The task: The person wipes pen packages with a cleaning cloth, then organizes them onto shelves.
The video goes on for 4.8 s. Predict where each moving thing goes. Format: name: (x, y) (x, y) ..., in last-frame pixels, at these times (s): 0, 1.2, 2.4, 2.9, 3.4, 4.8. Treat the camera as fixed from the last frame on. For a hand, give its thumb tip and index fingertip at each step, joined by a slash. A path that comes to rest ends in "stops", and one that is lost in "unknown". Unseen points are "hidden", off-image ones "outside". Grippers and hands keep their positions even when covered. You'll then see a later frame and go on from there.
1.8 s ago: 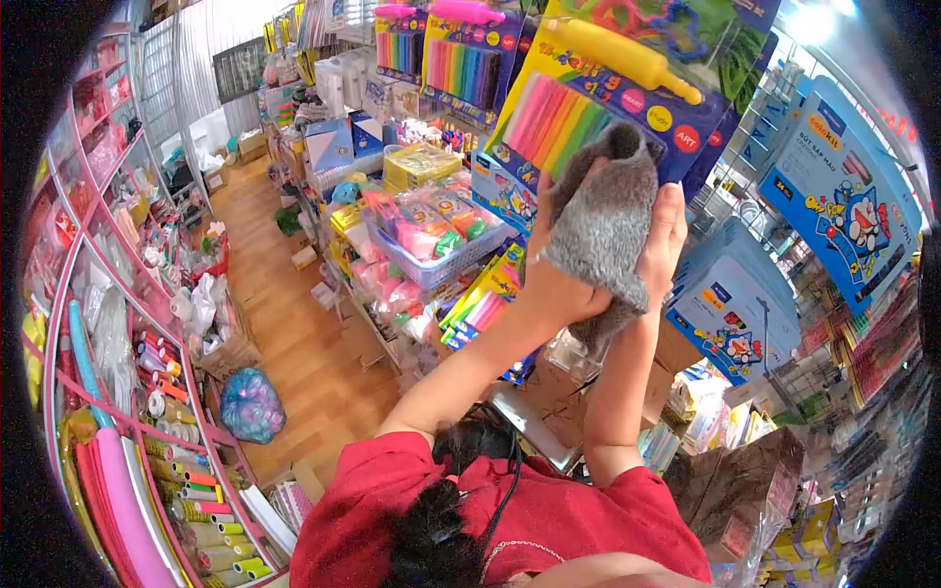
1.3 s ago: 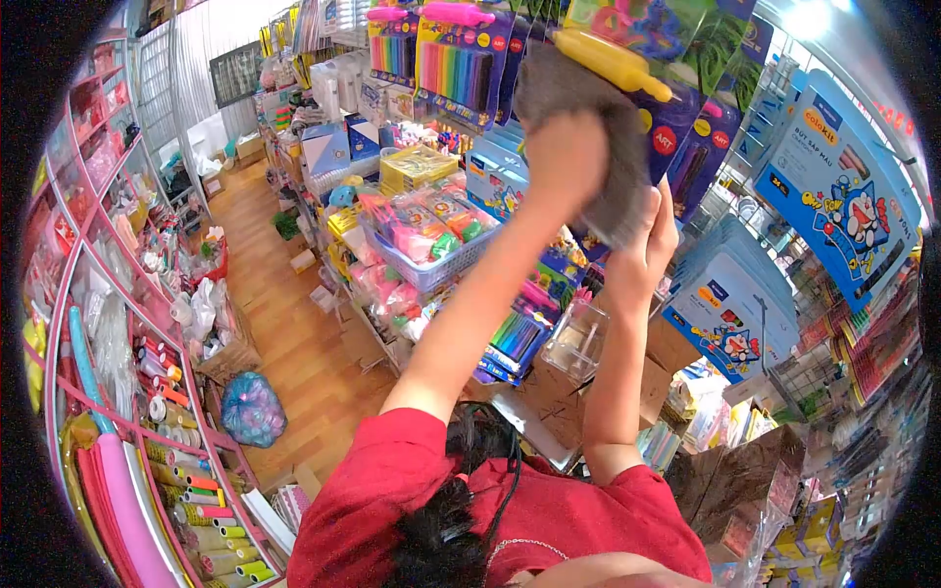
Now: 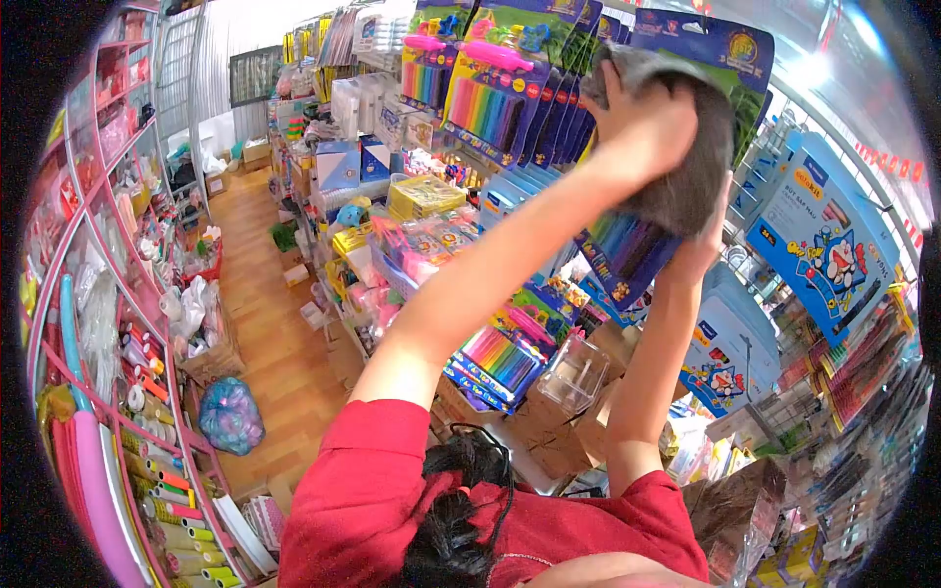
gray cleaning cloth: (679, 140) (660, 98) (657, 136) (660, 159) (670, 186) (695, 285)
modeling clay pack with yellow roller: (669, 147) (657, 149) (673, 146) (675, 142) (681, 139) (652, 138)
left hand: (682, 121)/(676, 100) (670, 57)/(658, 58) (667, 105)/(656, 98) (661, 138)/(657, 110) (687, 198)/(689, 177) (620, 254)/(596, 188)
right hand: (724, 178)/(693, 147) (691, 168)/(685, 149) (696, 177)/(686, 148) (704, 177)/(684, 145) (690, 178)/(664, 148) (711, 292)/(733, 266)

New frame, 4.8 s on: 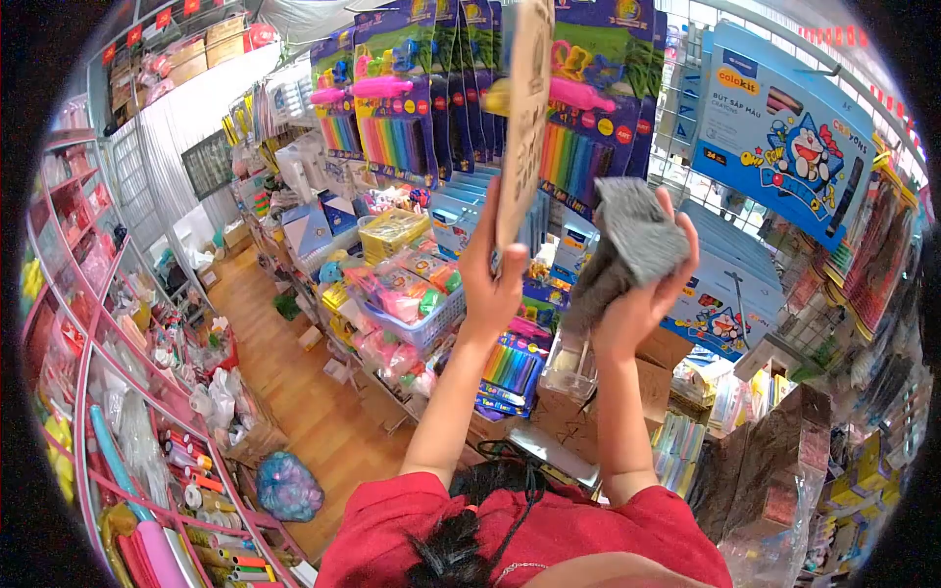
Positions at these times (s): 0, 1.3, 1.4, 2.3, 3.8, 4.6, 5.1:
gray cleaning cloth: (629, 247) (530, 52) (545, 60) (512, 110) (567, 123) (303, 264) (381, 299)
modeling clay pack with yellow roller: (523, 110) (508, 130) (517, 138) (477, 116) (470, 105) (298, 156) (388, 354)
left hand: (527, 247)/(493, 185) (462, 270)/(466, 262) (470, 263)/(475, 265) (446, 250)/(482, 252) (459, 267)/(461, 194) (355, 275)/(295, 240) (322, 397)/(328, 362)
right hand: (650, 248)/(670, 208) (538, 42)/outside (549, 54)/(550, 13) (514, 111)/(519, 70) (542, 127)/(522, 86) (316, 245)/(294, 174) (372, 289)/(369, 270)

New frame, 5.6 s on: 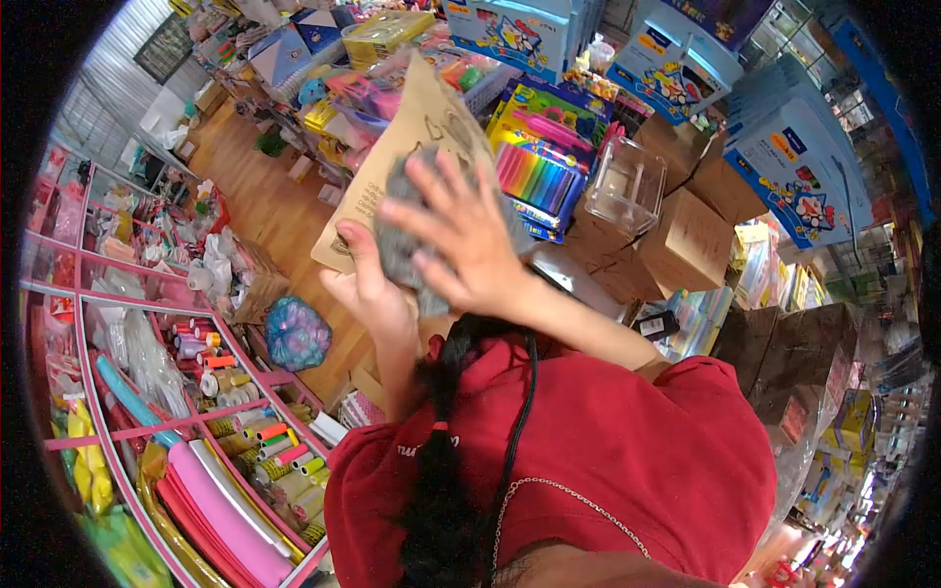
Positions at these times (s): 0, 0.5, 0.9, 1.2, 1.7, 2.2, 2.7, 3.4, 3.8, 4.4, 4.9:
gray cleaning cloth: (426, 220) (508, 258) (545, 276) (573, 267) (589, 260) (601, 254) (600, 259) (604, 260) (600, 260) (570, 251) (550, 264)
modeling clay pack with yellow roller: (412, 169) (509, 238) (563, 172) (541, 169) (540, 139) (546, 134) (550, 138) (551, 140) (547, 140) (546, 162) (495, 171)
left hand: (344, 219)/(350, 213) (367, 259)/(353, 237) (485, 252)/(502, 218) (505, 237)/(534, 212) (537, 198)/(559, 181) (554, 210)/(576, 194) (556, 220)/(577, 197) (551, 234)/(576, 194) (543, 220)/(560, 210) (541, 256)/(559, 241) (444, 236)/(422, 220)
right hand: (416, 256)/(387, 206) (500, 223)/(473, 226) (561, 254)/(531, 251) (590, 248)/(566, 232) (606, 244)/(579, 229) (622, 242)/(594, 226) (622, 246)/(597, 229) (627, 247)/(603, 229) (623, 246)/(597, 231) (557, 205)/(549, 203) (522, 219)/(511, 210)

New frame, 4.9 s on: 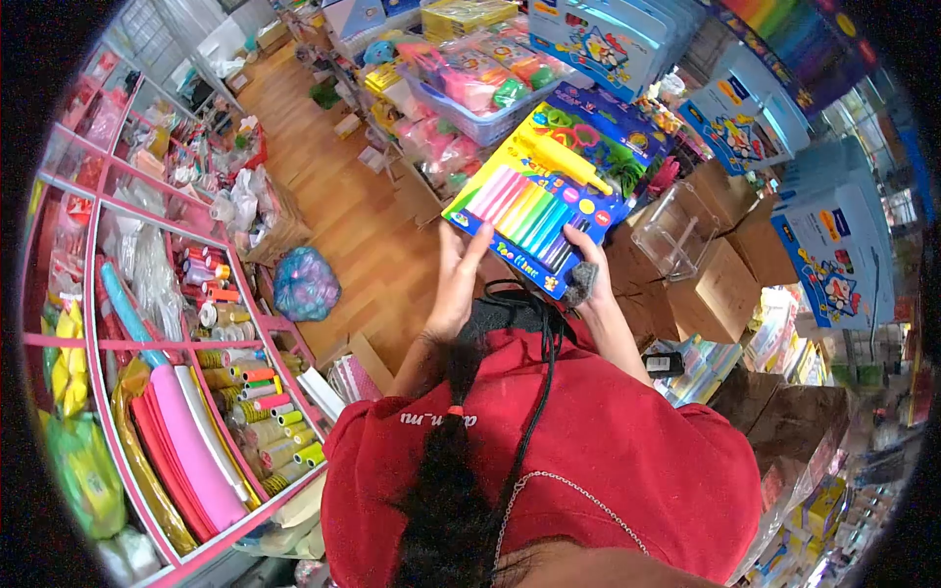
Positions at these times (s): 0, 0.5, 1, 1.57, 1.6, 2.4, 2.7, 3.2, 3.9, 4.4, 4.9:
gray cleaning cloth: (582, 279) (545, 235) (594, 231) (616, 275) (618, 278) (671, 307) (665, 309) (652, 299) (652, 305) (659, 309) (643, 302)
modeling clay pack with yellow roller: (556, 176) (490, 135) (474, 67) (489, 64) stops
left hand: (489, 227)/(469, 205) (395, 175)/(410, 164) (396, 88)/(406, 86) (436, 55)/(416, 62) (436, 55)/(417, 63) (743, 13)/(725, 27) (735, 14)/(736, 22) (727, 11)/(717, 11) (734, 17)/(730, 19) (749, 50)/(742, 44) (695, 41)/(702, 48)
right hand: (567, 230)/(557, 217) (559, 213)/(547, 200) (630, 218)/(603, 208) (648, 268)/(632, 244) (649, 270)/(634, 245) (705, 312)/(700, 278) (701, 313)/(696, 281) (688, 302)/(683, 272) (686, 305)/(681, 275) (692, 309)/(685, 283) (682, 300)/(676, 267)

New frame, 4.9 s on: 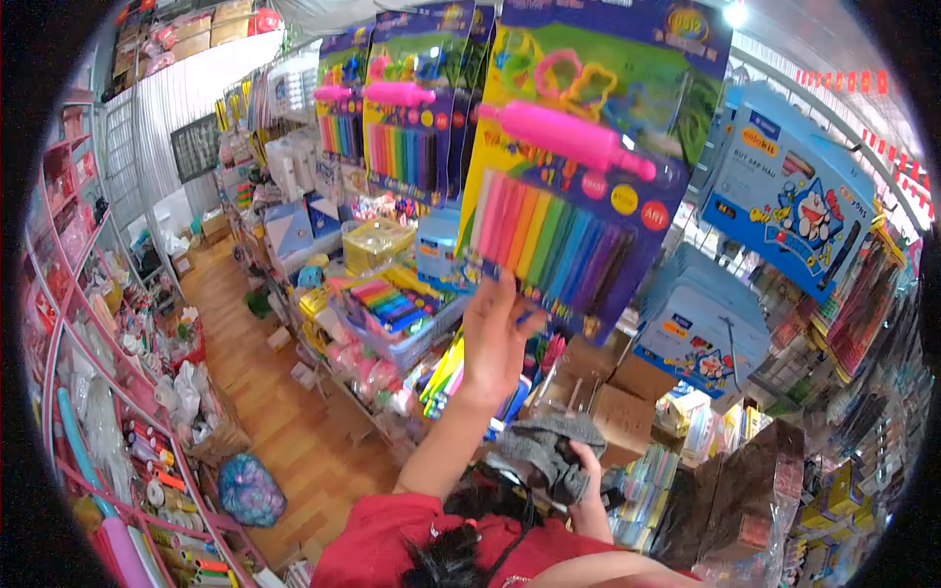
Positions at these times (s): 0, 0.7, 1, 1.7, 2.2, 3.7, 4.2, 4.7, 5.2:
gray cleaning cloth: (544, 456) (506, 370) (445, 358) (530, 169) (523, 161) (521, 211) (521, 216) (525, 231) (528, 213)
modeling clay pack with pink roller: (576, 159) (572, 189) (572, 189) (576, 185) (547, 186) (534, 176) (527, 165) (520, 167) (510, 157)
left hand: (505, 277)/(513, 277) (546, 398)/(521, 336) (434, 347)/(434, 332) (555, 164)/(537, 147) (561, 163)/(546, 150) (586, 217)/(567, 186) (598, 242)/(577, 204) (605, 253)/(577, 216) (614, 233)/(581, 197)
right hand: (573, 442)/(564, 422) (590, 406)/(524, 335) (692, 379)/(665, 330) (638, 221)/(582, 190) (621, 233)/(559, 196) (643, 222)/(572, 197) (640, 226)/(576, 197) (641, 225)/(578, 202) (630, 220)/(582, 201)

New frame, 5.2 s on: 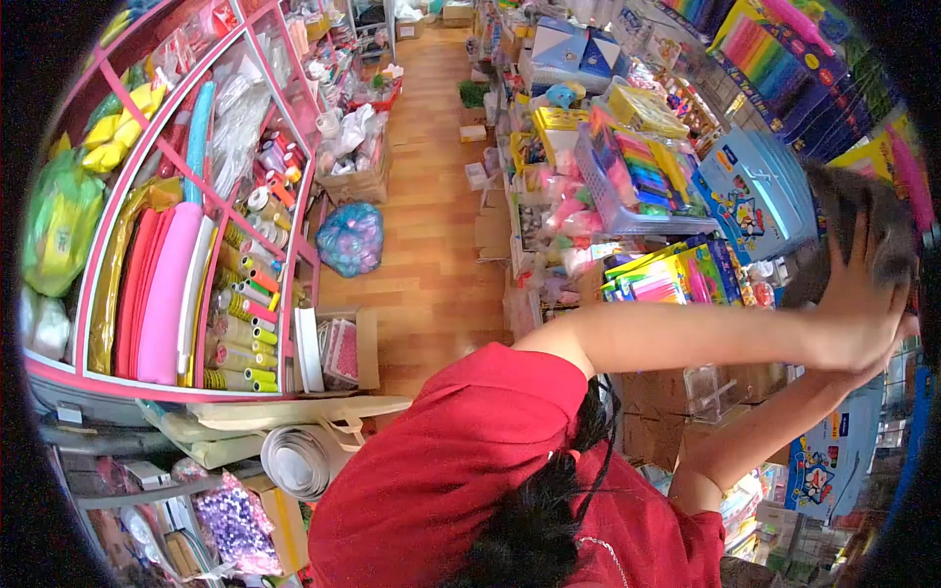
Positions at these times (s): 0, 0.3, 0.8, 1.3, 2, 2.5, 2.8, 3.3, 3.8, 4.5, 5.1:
gray cleaning cloth: (860, 228) (850, 148) (882, 206) hidden hidden hidden hidden hidden hidden hidden (832, 180)
modeling clay pack with pink roller: (900, 184) (907, 214) hidden hidden (917, 237) hidden hidden hidden hidden hidden (918, 242)
left hand: (899, 318)/(895, 262) (868, 164)/(860, 171) (906, 290)/(918, 251) unknown
right hand: (914, 324)/(888, 263) (917, 329)/(895, 257) (920, 326)/(902, 246) (923, 327)/(909, 257) (920, 331)/(907, 270) (923, 335)/(909, 271) unknown

